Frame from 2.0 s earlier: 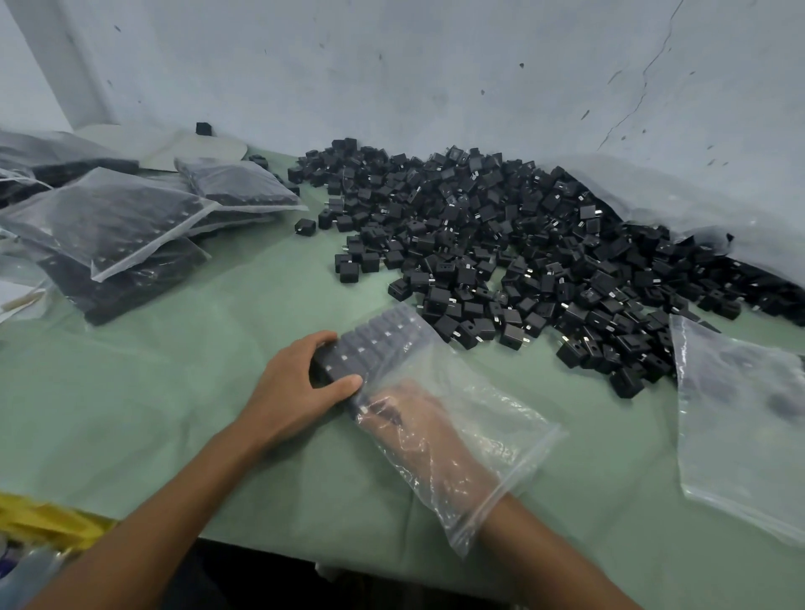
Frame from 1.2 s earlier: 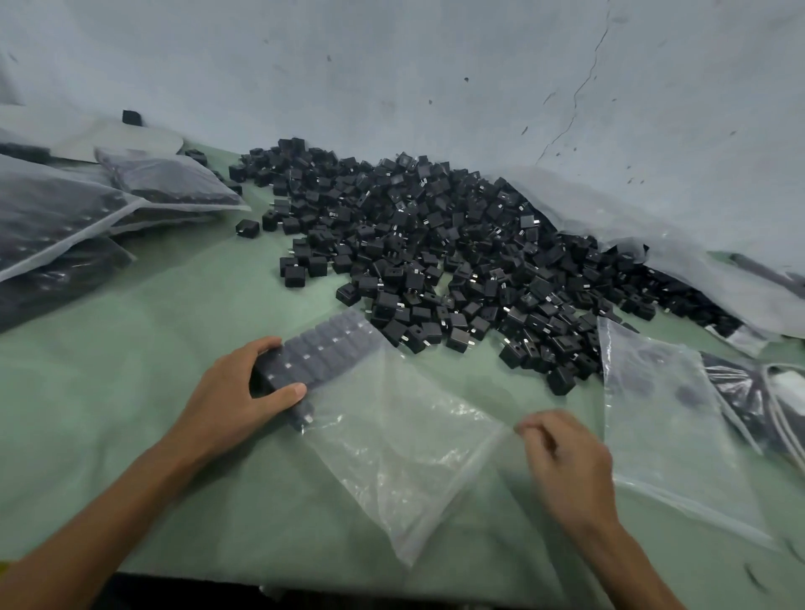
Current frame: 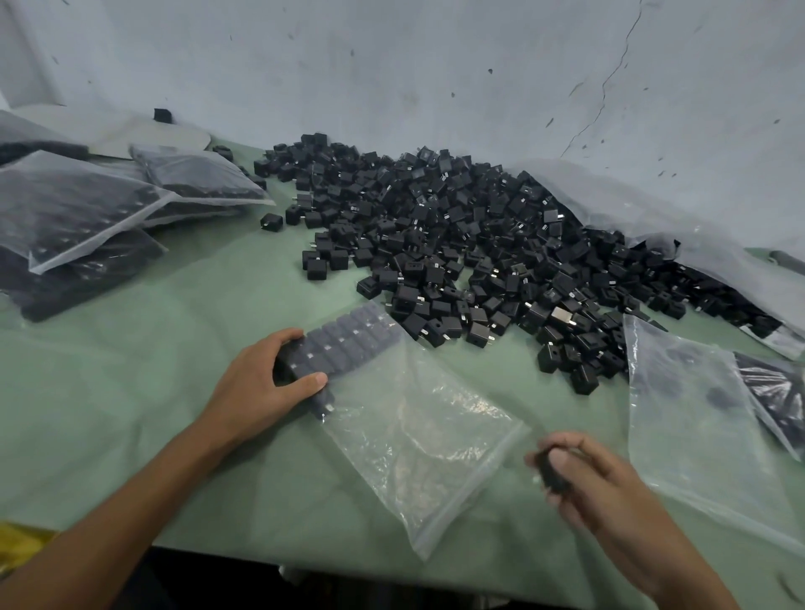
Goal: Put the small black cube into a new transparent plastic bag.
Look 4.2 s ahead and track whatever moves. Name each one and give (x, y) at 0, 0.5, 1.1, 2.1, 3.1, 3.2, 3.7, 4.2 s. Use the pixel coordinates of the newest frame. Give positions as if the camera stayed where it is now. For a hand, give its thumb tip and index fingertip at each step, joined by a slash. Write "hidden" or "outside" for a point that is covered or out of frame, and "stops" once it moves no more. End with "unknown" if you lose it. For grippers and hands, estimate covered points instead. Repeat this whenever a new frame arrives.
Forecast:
small black plug cube: (551, 469) (434, 429) (371, 401) (336, 390) stops
small black plug cube: (548, 358) (548, 358) (548, 358) (548, 358) (548, 358) (553, 357) (546, 338) (565, 401)
right hand: (550, 454)/(541, 446) (431, 420)/(415, 424) (376, 397)/(363, 393) (349, 393)/(340, 382) (561, 407)/(543, 407) (566, 376)/(551, 360) (539, 341)/(540, 336) (575, 378)/(549, 386)

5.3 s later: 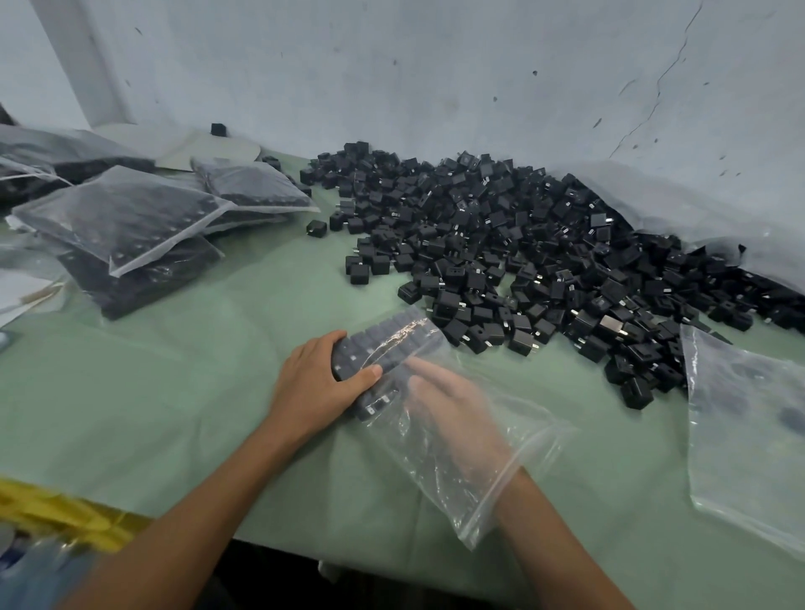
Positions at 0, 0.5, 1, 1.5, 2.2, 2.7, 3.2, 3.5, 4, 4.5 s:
small black plug cube: (398, 381) (397, 387) (398, 392) (407, 391) (385, 393) (385, 393) (385, 393) (385, 393) hidden hidden
small black plug cube: (636, 392) (636, 392) (636, 392) (636, 392) (636, 392) (649, 384) (525, 510) (455, 418) (437, 383) (431, 383)
left hand: (375, 365)/(345, 334) (380, 367)/(344, 329) (387, 347)/(358, 330) (399, 356)/(359, 325) stops
right hand: (413, 379)/(403, 357) (398, 385)/(394, 368) (399, 384)/(395, 374) (400, 385)/(403, 376) (547, 486)/(540, 488) (628, 388)/(644, 380) (531, 505)/(515, 487) (457, 421)/(440, 404) (418, 381)/(412, 366) (407, 385)/(412, 366)

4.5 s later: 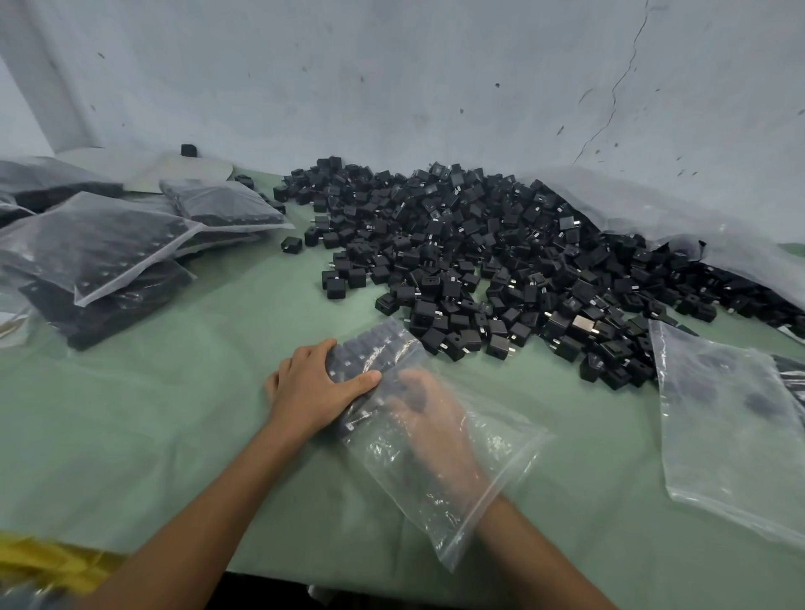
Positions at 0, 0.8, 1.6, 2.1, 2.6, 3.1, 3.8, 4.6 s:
small black plug cube: (410, 394) (407, 396) (387, 390) (387, 390) hidden hidden hidden hidden
small black plug cube: (433, 340) (433, 340) (433, 340) (433, 340) (431, 338) (509, 322) (502, 506) (406, 379)
left hand: (376, 370)/(334, 340) (371, 359)/(342, 335) (392, 361)/(352, 330) stops
right hand: (386, 397)/(391, 378) (397, 388)/(389, 382) (428, 416)/(442, 366) (549, 453)/(528, 449) (432, 347)/(425, 323) (516, 318)/(491, 323) (522, 516)/(496, 491) (406, 392)/(399, 370)

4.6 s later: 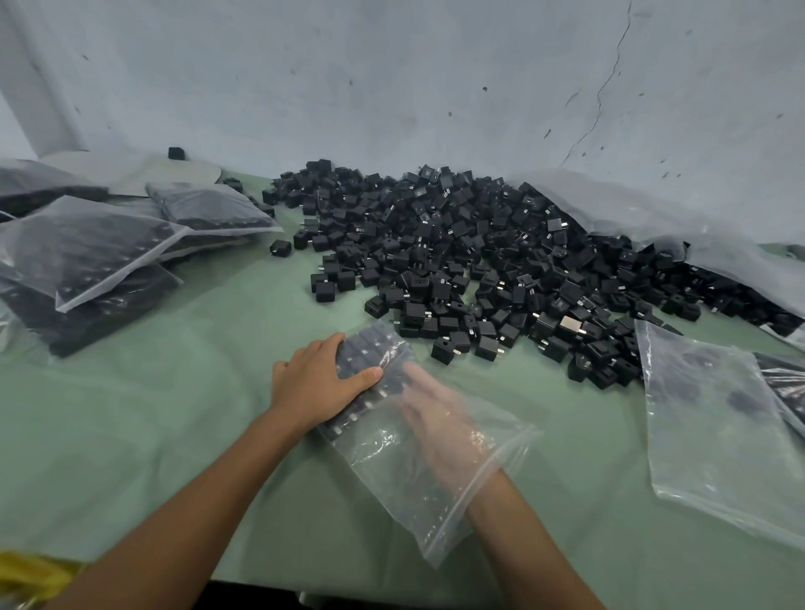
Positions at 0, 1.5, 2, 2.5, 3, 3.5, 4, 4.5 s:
small black plug cube: (579, 369) (579, 369) (579, 369) (576, 366) (574, 364) (604, 390) (613, 393) (583, 370)
right hand: (395, 394)/(388, 372) (398, 411)/(394, 383) (542, 432)/(523, 432) (555, 365)/(566, 338) (584, 371)/(581, 343) (607, 409)/(591, 387) (622, 396)/(608, 381) (599, 371)/(574, 358)

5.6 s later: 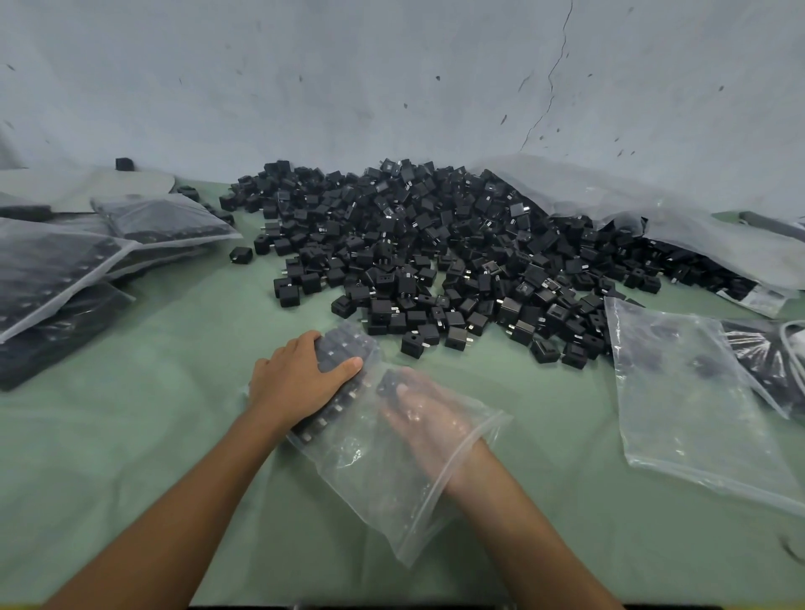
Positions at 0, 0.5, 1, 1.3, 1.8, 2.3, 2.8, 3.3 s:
small black plug cube: (392, 386) (388, 381) (377, 371) (380, 365) (386, 370) (386, 371) hidden hidden
left hand: (359, 354)/(321, 335) (359, 355)/(321, 335) (360, 356)/(332, 324) (367, 340)/(331, 325) (375, 348)/(338, 341) (376, 344)/(338, 345) (372, 344)/(333, 336) (371, 344)/(334, 336)
right hand: (392, 392)/(385, 376) (383, 385)/(381, 361) (391, 379)/(374, 374) (388, 366)/(374, 375) (400, 375)/(396, 366) (390, 370)/(381, 358) (490, 495)/(469, 499) (406, 354)/(408, 329)

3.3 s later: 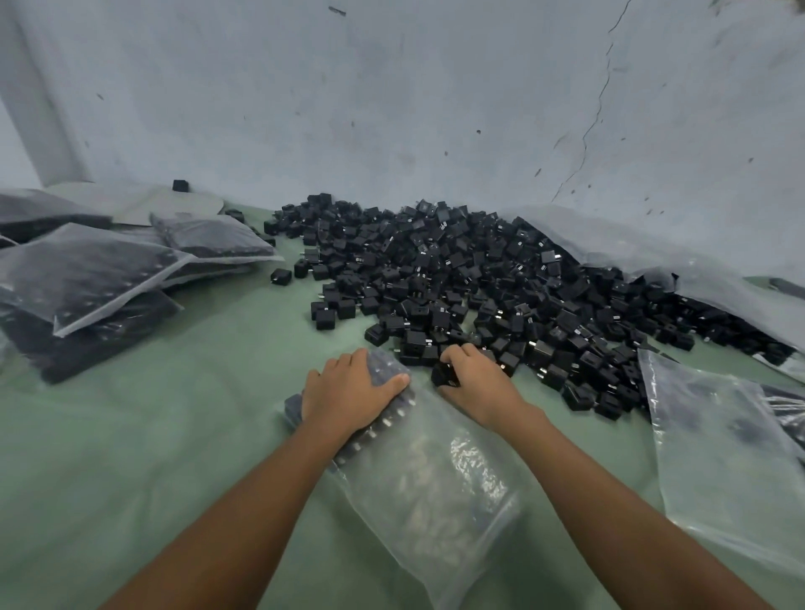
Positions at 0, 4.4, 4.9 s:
small black plug cube: (444, 374) (419, 405) hidden
left hand: (406, 373)/(367, 362) (393, 362)/(364, 366) (380, 369)/(363, 372)
right hand: (438, 387)/(441, 362) (418, 426)/(414, 409) unknown

